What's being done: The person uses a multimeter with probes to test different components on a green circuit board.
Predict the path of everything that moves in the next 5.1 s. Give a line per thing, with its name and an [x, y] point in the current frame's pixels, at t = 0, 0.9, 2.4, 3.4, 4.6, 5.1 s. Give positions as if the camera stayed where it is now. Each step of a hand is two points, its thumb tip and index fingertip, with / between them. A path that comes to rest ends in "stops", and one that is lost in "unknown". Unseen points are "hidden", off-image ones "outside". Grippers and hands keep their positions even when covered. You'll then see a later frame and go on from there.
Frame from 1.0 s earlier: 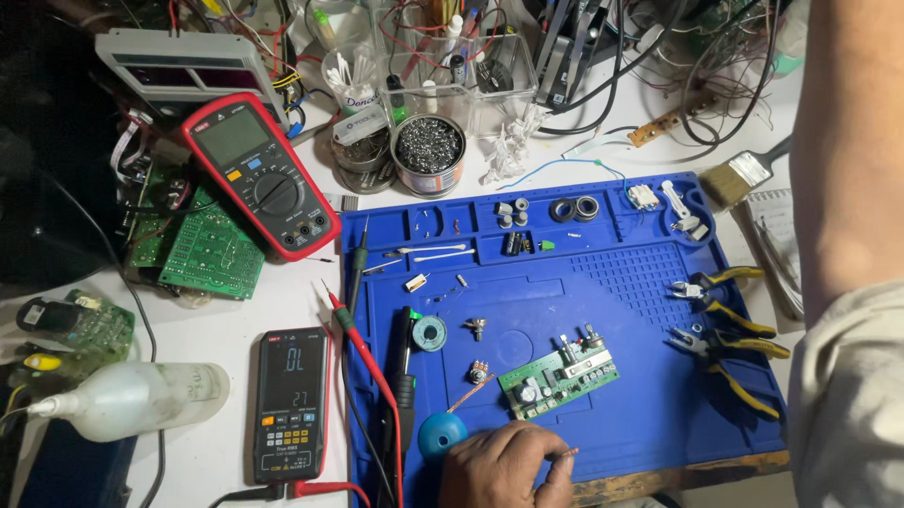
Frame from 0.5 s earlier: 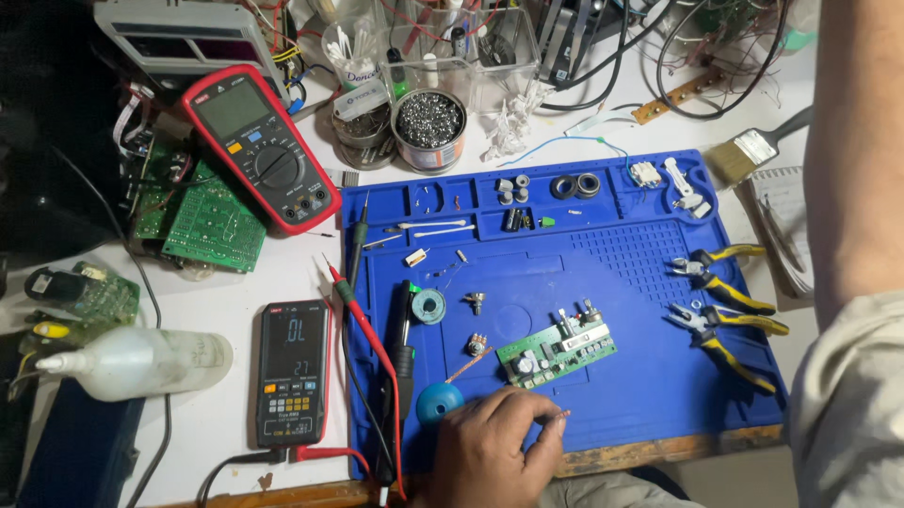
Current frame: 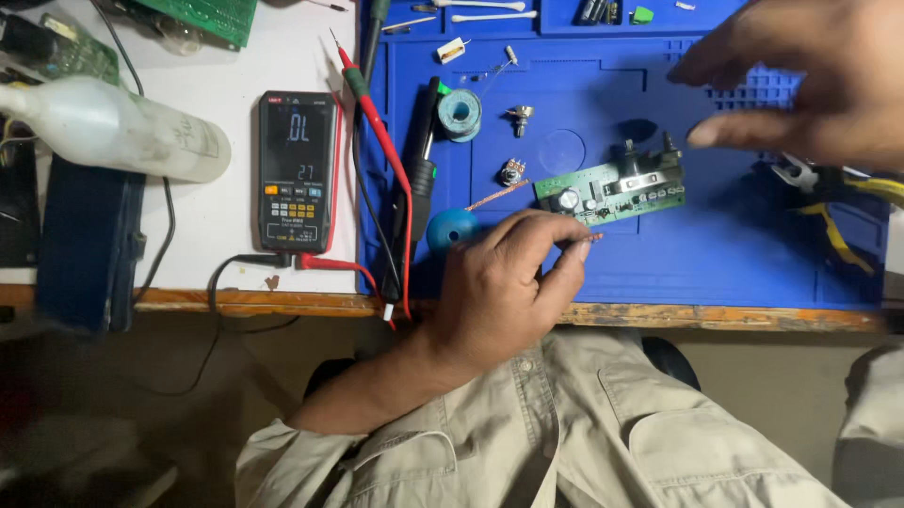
left hand: [576, 240]/[581, 235] [565, 195]/[565, 215] [587, 175]/[583, 194] [576, 188]/[573, 183] [581, 191]/[588, 153] [585, 190]/[585, 153]
right hand: [677, 163]/[667, 92] [644, 207]/[649, 150] [641, 203]/[671, 159] [644, 212]/[669, 162] [643, 215]/[668, 173] [643, 215]/[666, 170]

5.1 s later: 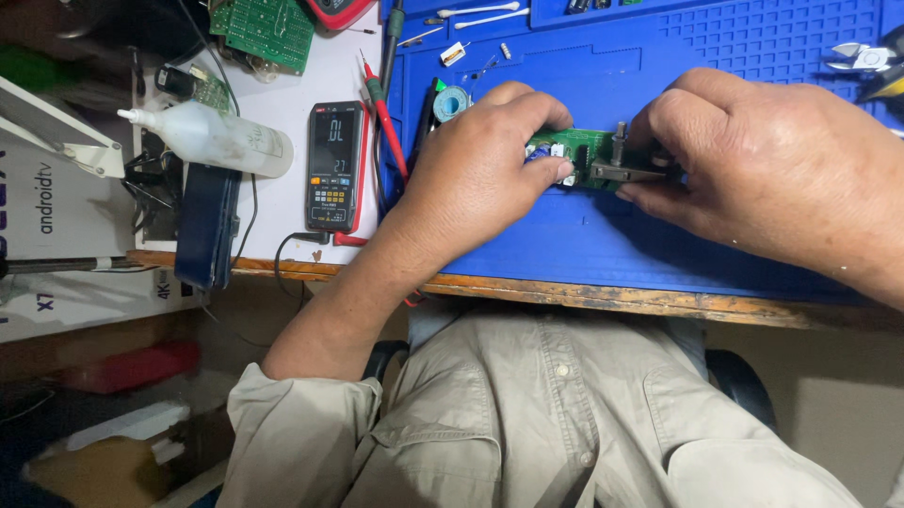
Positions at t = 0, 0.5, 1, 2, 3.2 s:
green circuit board with potentiometers: [596, 158] [596, 158] [594, 159] [597, 109] [589, 117]
left hand: [563, 167]/[563, 131] [557, 166]/[564, 130] [558, 170]/[562, 129] [542, 160]/[565, 149] [578, 138]/[584, 100]
right hand: [631, 191]/[653, 143] [632, 190]/[656, 146] [636, 194]/[660, 148] [648, 157]/[640, 151] [588, 189]/[579, 179]

